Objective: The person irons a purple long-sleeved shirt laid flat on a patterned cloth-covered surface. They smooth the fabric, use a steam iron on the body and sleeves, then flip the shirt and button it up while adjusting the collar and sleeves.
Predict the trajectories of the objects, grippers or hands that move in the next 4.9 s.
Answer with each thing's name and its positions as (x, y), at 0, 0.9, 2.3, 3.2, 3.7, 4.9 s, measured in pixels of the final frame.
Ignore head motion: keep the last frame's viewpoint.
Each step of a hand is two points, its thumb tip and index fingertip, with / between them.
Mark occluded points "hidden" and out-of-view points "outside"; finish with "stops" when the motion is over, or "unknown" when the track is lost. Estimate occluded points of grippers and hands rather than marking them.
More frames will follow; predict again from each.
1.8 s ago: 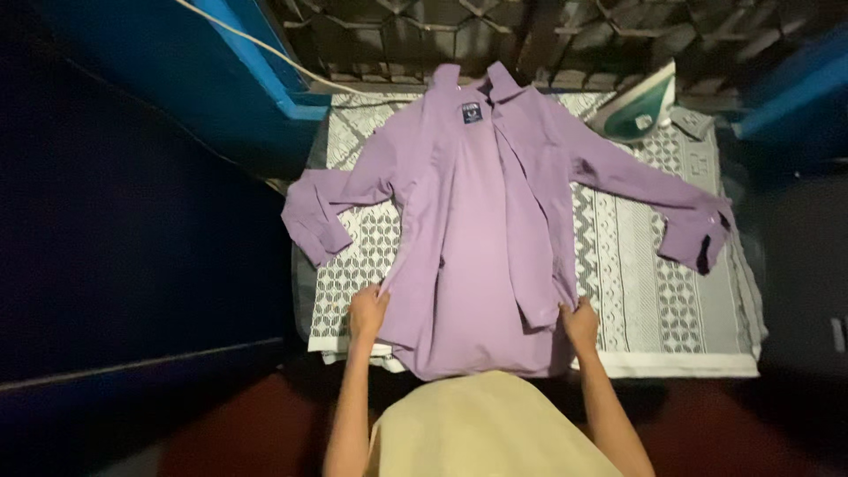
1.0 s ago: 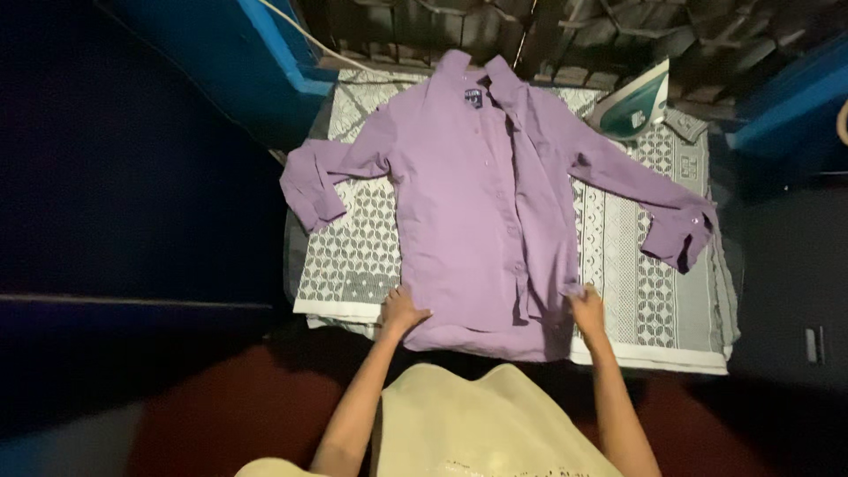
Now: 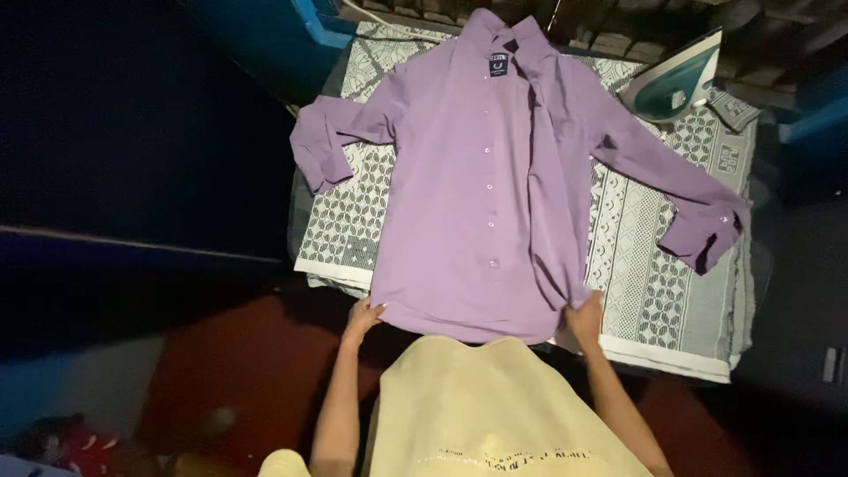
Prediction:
left hand: (391, 302)/(389, 298) (482, 281)/(468, 270) (462, 318)/(455, 311) (481, 119)/(479, 109) (477, 116)/(474, 111) (492, 124)/(490, 125)
right hand: (562, 297)/(590, 285) (553, 275)/(562, 268) (507, 287)/(514, 280) (501, 102)/(511, 103) (514, 114)/(513, 113) (502, 128)/(500, 126)

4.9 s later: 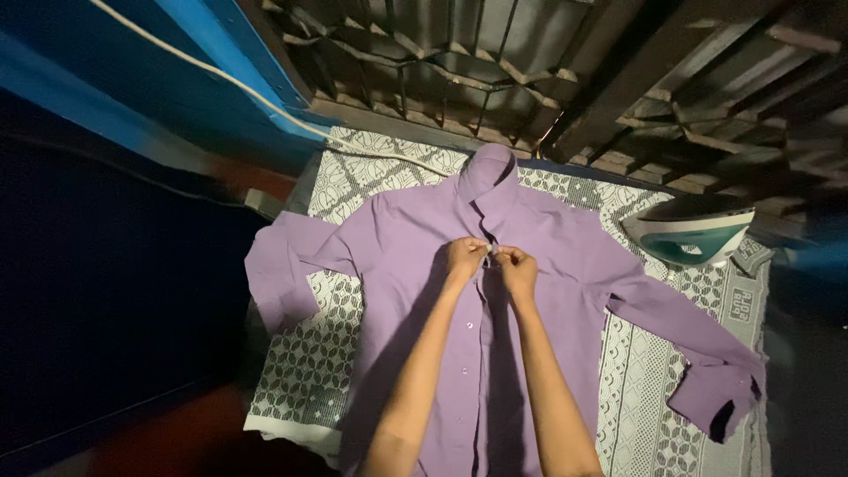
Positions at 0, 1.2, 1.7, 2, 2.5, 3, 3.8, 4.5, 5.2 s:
left hand: (488, 245)/(486, 244) (489, 246)/(487, 244) (491, 246)/(491, 244) (489, 247)/(490, 245) (488, 248)/(488, 245) (491, 255)/(491, 253) (482, 263)/(481, 261) (461, 279)/(463, 270) (469, 277)/(462, 271)
right hand: (499, 254)/(497, 250) (498, 257)/(492, 252) (495, 253)/(493, 252) (501, 255)/(496, 252) (511, 254)/(503, 255) (501, 263)/(500, 260) (497, 269)/(493, 272) (507, 279)/(502, 272) (487, 280)/(487, 275)

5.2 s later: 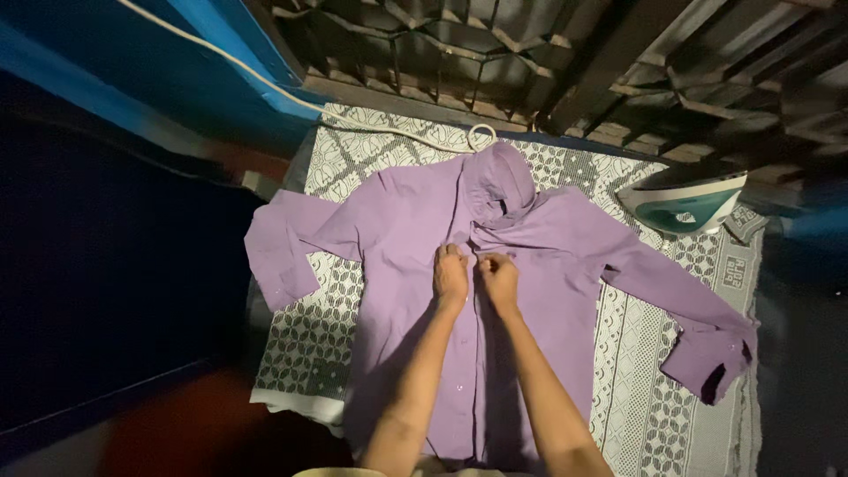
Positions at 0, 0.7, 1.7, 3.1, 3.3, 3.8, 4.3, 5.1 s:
purple long-sleeved shirt: (477, 305) (478, 329) (475, 340) stops
left hand: (466, 258)/(459, 253) (481, 295)/(482, 292) (485, 312)/(486, 309) (489, 312)/(489, 311) (491, 313)/(492, 311) (491, 313)/(490, 307) (495, 316)/(492, 308) (498, 317)/(494, 310)
right hand: (484, 261)/(484, 257) (507, 299)/(500, 302) (499, 322)/(500, 317) (504, 322)/(499, 321) (503, 322)/(501, 320) (510, 320)/(504, 319) stops

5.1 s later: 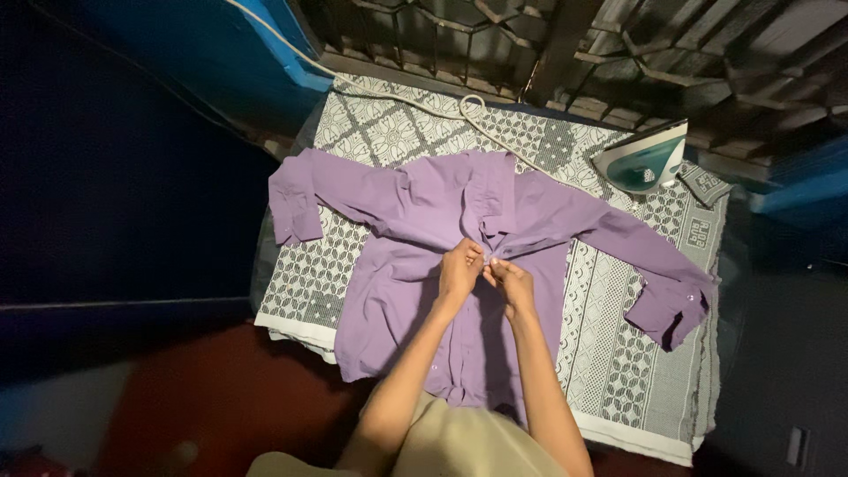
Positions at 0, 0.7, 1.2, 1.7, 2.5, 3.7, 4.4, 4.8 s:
left hand: (481, 256)/(478, 250) (480, 255)/(478, 250) (474, 257)/(472, 246) (471, 258)/(469, 249) (472, 258)/(467, 250) (479, 252)/(470, 252) (472, 251)/(473, 249) (431, 220)/(426, 219)
right hand: (494, 261)/(489, 262) (498, 265)/(491, 261) (490, 264)/(487, 261) (479, 265)/(483, 260) (480, 260)/(487, 257) (492, 257)/(489, 255) (493, 254)/(493, 249) (522, 229)/(519, 224)

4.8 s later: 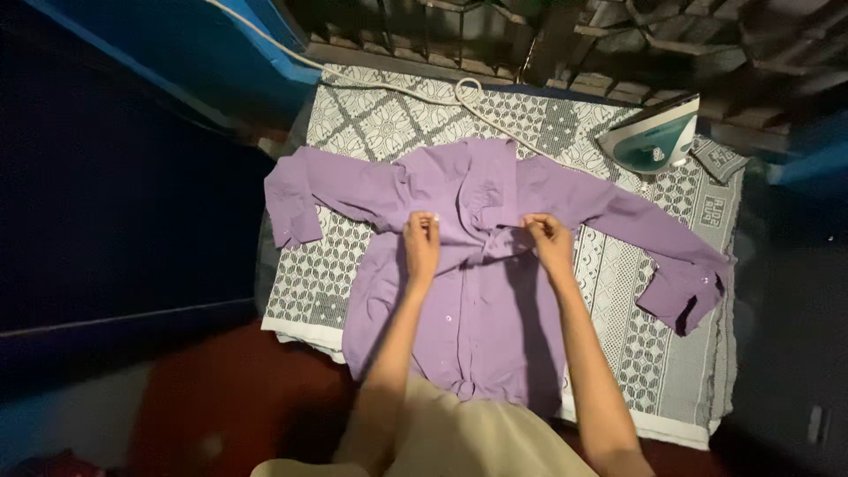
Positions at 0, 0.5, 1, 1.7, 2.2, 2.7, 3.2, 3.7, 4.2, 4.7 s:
purple long-sleeved shirt: (465, 272) (477, 268) (467, 229) (467, 231) (467, 250) (474, 259) (466, 258) stops
left hand: (435, 219)/(430, 217) (441, 183)/(414, 152) (398, 128)/(390, 125) (418, 230)/(406, 223) (467, 317)/(449, 299) (454, 327)/(447, 324) (458, 306)/(453, 304) (455, 260)/(456, 250) (455, 257)/(454, 257) (460, 260)/(459, 258)
right hand: (530, 224)/(527, 218) (483, 184)/(516, 175) (513, 111)/(528, 110) (497, 263)/(499, 256) (484, 310)/(494, 308) (515, 327)/(524, 326) (506, 314)/(514, 316) (459, 265)/(471, 256) (465, 260)/(469, 260) (465, 261)/(468, 260)

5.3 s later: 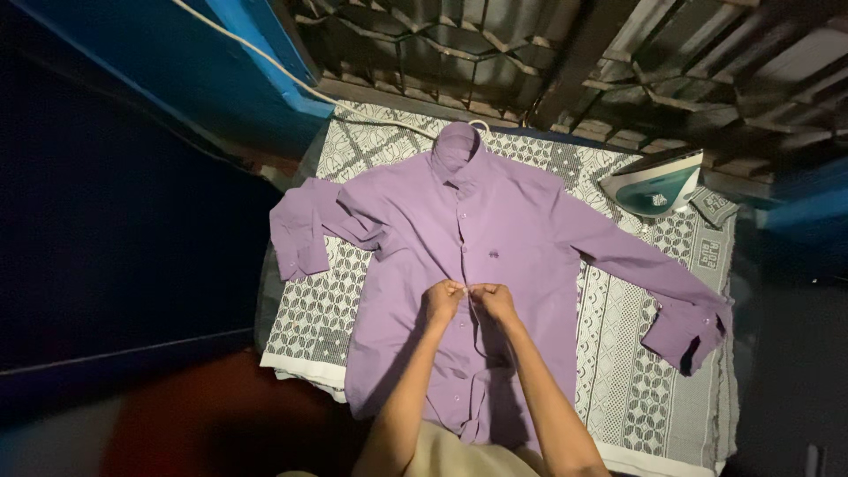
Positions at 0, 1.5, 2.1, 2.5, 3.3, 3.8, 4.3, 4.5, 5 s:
left hand: (464, 287)/(462, 286) (464, 282)/(461, 282) (461, 280)/(457, 277) (455, 286)/(453, 281) (460, 279)/(459, 275) (397, 304)/(364, 293) (361, 342)/(348, 345) (352, 352)/(341, 350) (455, 316)/(457, 309)
right hand: (472, 288)/(467, 288) (470, 292)/(470, 291) (466, 289)/(468, 287) (455, 289)/(469, 288) (474, 276)/(474, 287) (539, 313)/(559, 305) (559, 356)/(578, 357) (580, 367)/(594, 369) (493, 346)/(499, 338)

